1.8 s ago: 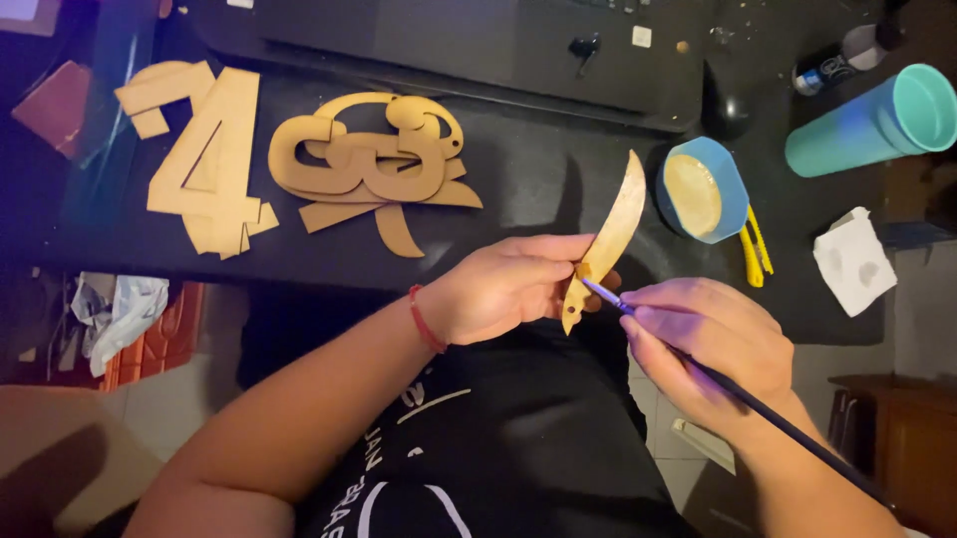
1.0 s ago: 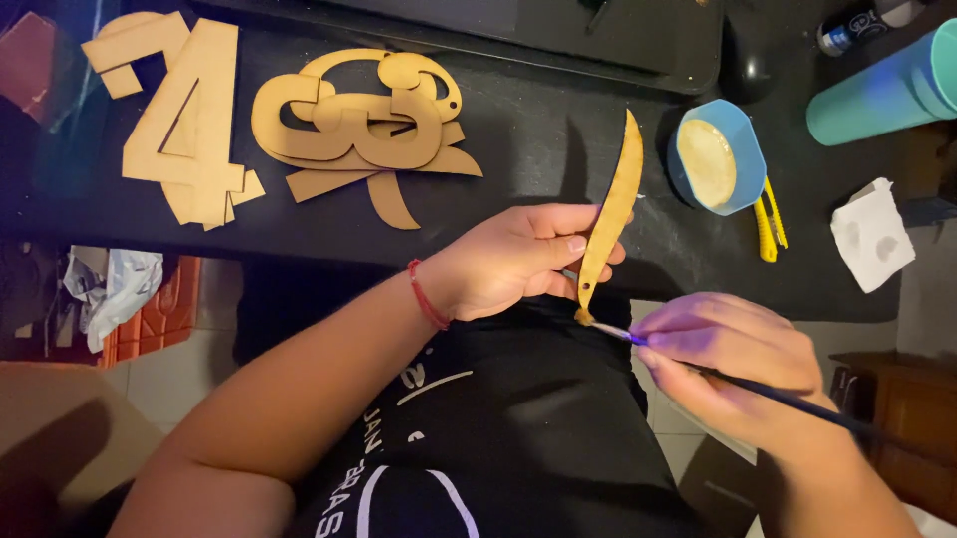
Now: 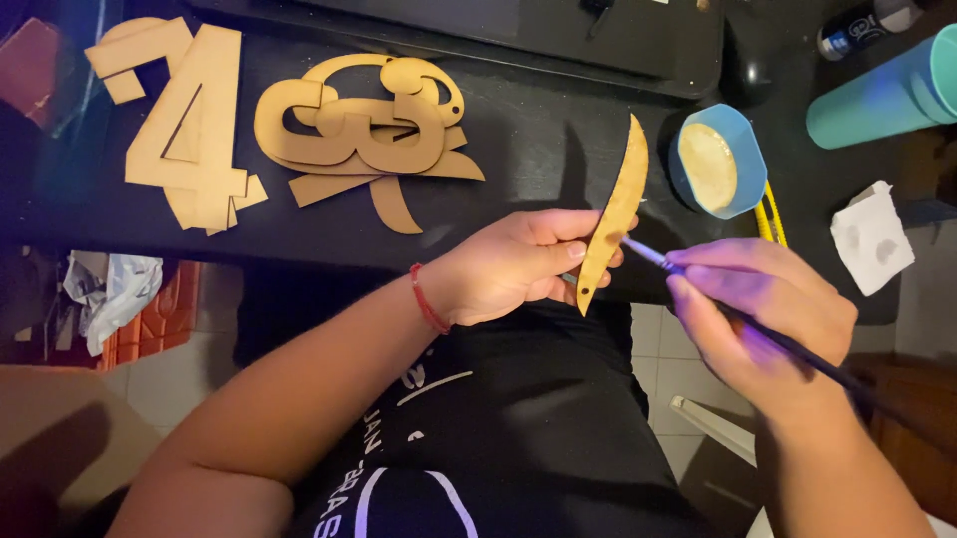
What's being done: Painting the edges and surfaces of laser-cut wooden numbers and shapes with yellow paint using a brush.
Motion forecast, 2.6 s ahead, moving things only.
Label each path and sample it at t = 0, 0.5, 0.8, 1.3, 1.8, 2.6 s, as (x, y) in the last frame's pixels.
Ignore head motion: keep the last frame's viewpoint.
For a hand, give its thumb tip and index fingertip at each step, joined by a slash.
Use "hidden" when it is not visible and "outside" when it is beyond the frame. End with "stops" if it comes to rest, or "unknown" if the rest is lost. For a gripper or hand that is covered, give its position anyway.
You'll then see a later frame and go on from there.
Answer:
black-handled paintbrush: (770, 335) (739, 404) (770, 302) (730, 422) (755, 304) (755, 288)
right hand: (668, 281)/(682, 290) (628, 364)/(639, 358) (672, 275)/(683, 282) (627, 370)/(643, 369) (656, 257)/(676, 262) (665, 263)/(676, 268)

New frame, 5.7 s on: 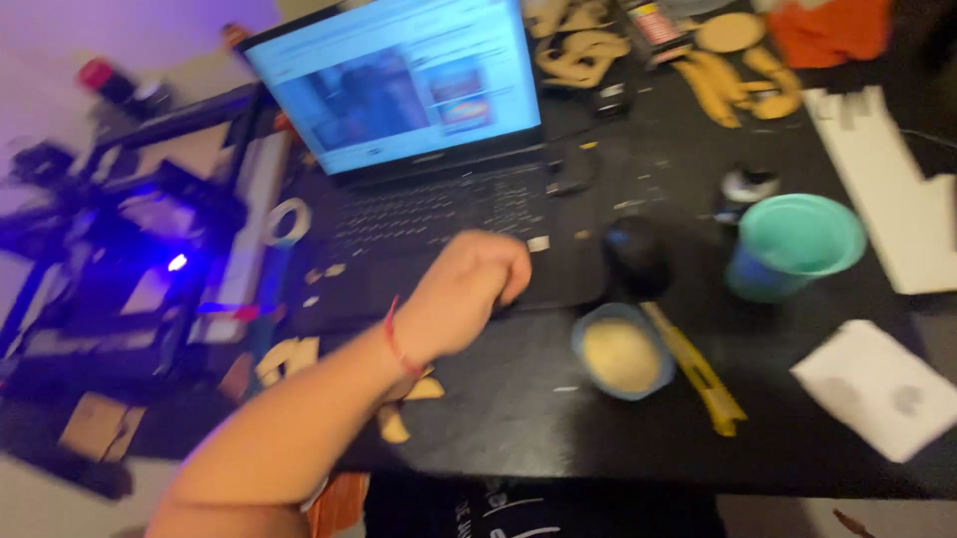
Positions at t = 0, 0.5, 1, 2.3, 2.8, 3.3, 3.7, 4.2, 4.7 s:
black-handled paintbrush: hidden hidden outside (659, 535) (700, 488) (676, 478) (790, 490) (756, 391) (735, 382)
wooden number 3: (389, 375) (389, 375) (397, 378) (534, 483) (549, 469) (544, 426) (517, 416) (532, 419) (532, 419)
left hand: (505, 257)/(511, 293) (284, 386)/(289, 434) (387, 409)/(364, 387) (473, 478)/(481, 489) outside/(477, 494) (508, 476)/(545, 424) (496, 441)/(510, 396) (528, 458)/(542, 415) (619, 412)/(598, 327)

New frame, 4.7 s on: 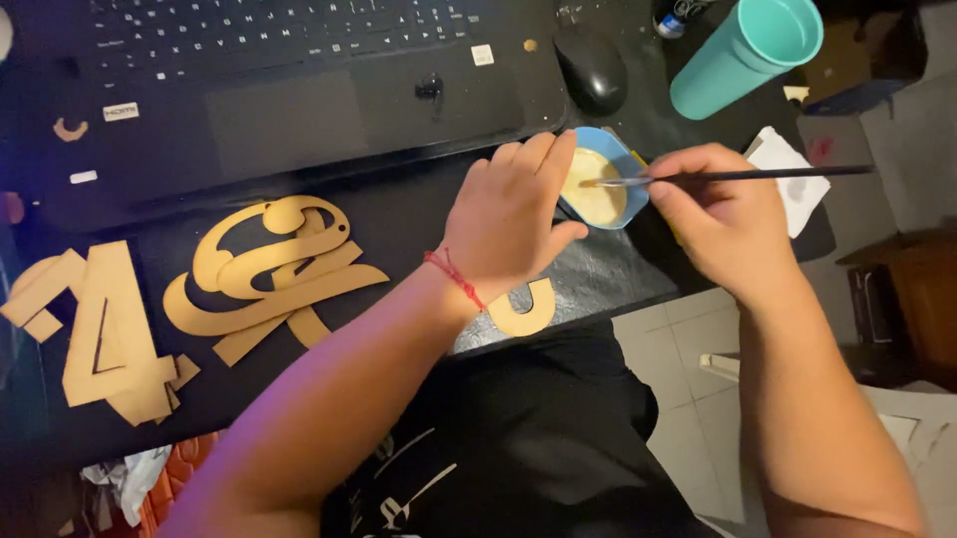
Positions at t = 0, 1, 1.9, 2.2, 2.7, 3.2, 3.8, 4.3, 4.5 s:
black-handled paintbrush: (725, 175) (766, 161) (602, 343) (609, 347) (612, 276) (612, 290) (621, 348) (616, 329) (615, 332)
wooden number 3: (513, 276) (513, 276) (494, 259) (500, 256) stops
left hand: (585, 241)/(571, 144) (496, 198)/(486, 181) (430, 214)/(461, 208) (440, 210)/(469, 210) (443, 210)/(471, 209) (469, 224)/(487, 207) (460, 216)/(517, 185) stops
right hand: (657, 180)/(657, 174) (689, 177)/(691, 182) (538, 317)/(540, 316) (551, 339)/(553, 342) (554, 264)/(557, 267) (550, 271)/(554, 274) (556, 309)/(565, 309) (557, 296)/(567, 297) (562, 291)/(569, 294)

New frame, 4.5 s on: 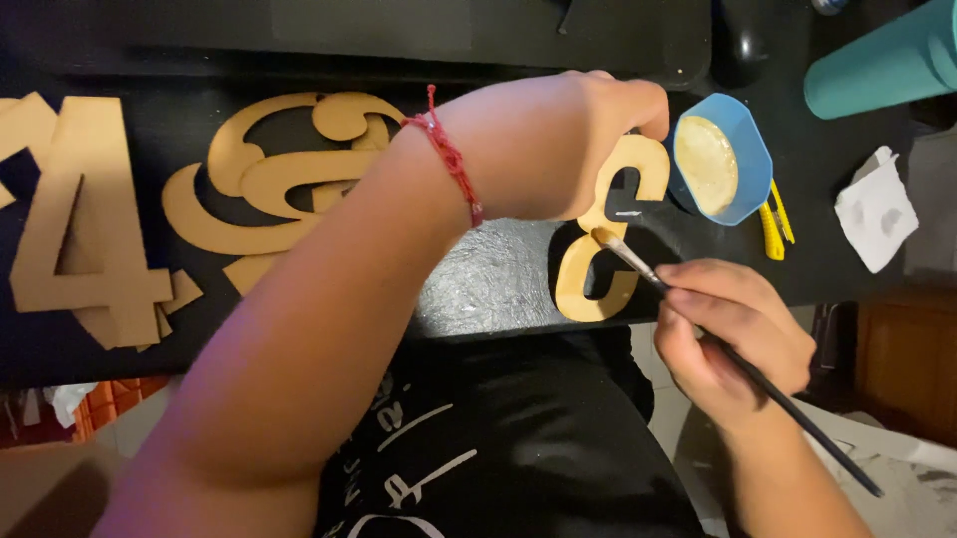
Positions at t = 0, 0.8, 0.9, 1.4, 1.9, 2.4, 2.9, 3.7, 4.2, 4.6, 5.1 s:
black-handled paintbrush: (733, 356) (778, 331) (749, 340) (772, 334) (749, 357) (725, 355) (733, 333) (701, 396) (728, 344) (738, 402) (707, 384)
left hand: (558, 167)/(643, 148) (554, 166)/(638, 150) (552, 163)/(639, 149) (554, 167)/(637, 154) (568, 172)/(633, 152) (569, 182)/(634, 150) (568, 189)/(633, 150) (555, 179)/(627, 152) (560, 180)/(618, 153) (557, 185)/(621, 150) (559, 189)/(623, 147)
right hand: (670, 292)/(679, 298) (705, 288)/(718, 294) (687, 294)/(698, 298) (697, 292)/(706, 301) (672, 305)/(680, 314) (649, 306)/(656, 312) (640, 291)/(648, 296) (622, 353)/(625, 351) (627, 319)/(634, 324) (638, 373)/(637, 369) (638, 338)/(643, 331)

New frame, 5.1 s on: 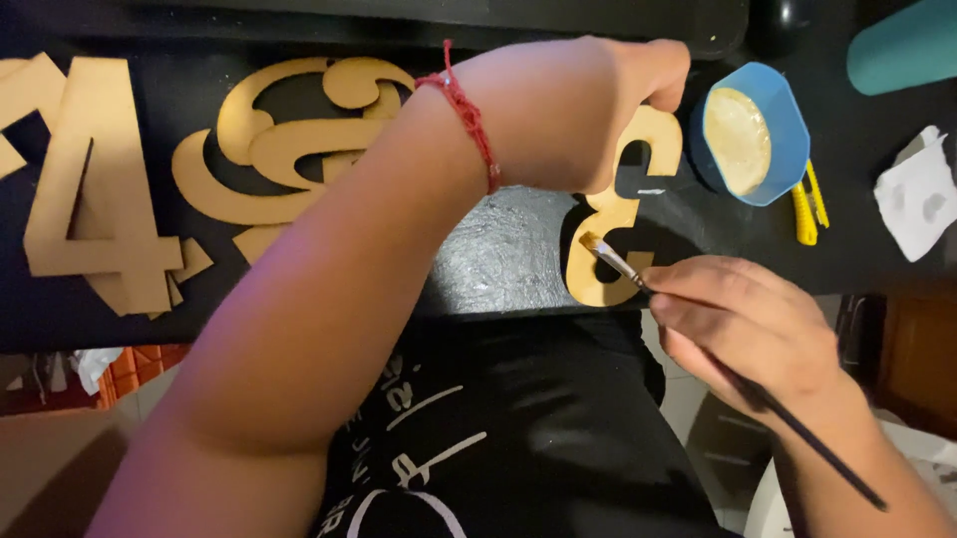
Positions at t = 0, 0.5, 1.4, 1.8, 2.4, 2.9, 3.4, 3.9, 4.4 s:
black-handled paintbrush: (730, 369) (748, 398) (742, 403) (772, 378) (790, 340) (785, 277) (775, 303) (756, 308) (763, 307)
left hand: (578, 163)/(648, 119) (578, 161)/(653, 115) (563, 145)/(641, 127) (564, 145)/(643, 129) (571, 158)/(635, 129) (570, 152)/(648, 127) (596, 157)/(645, 136) (583, 151)/(645, 135) (599, 164)/(645, 135)
right hand: (657, 320)/(663, 313) (660, 358)/(665, 356) (664, 344)/(674, 358) (687, 332)/(688, 352) (715, 320)/(733, 320) (699, 282)/(712, 288) (695, 296)/(706, 311) (706, 283)/(703, 306) (735, 294)/(722, 306)

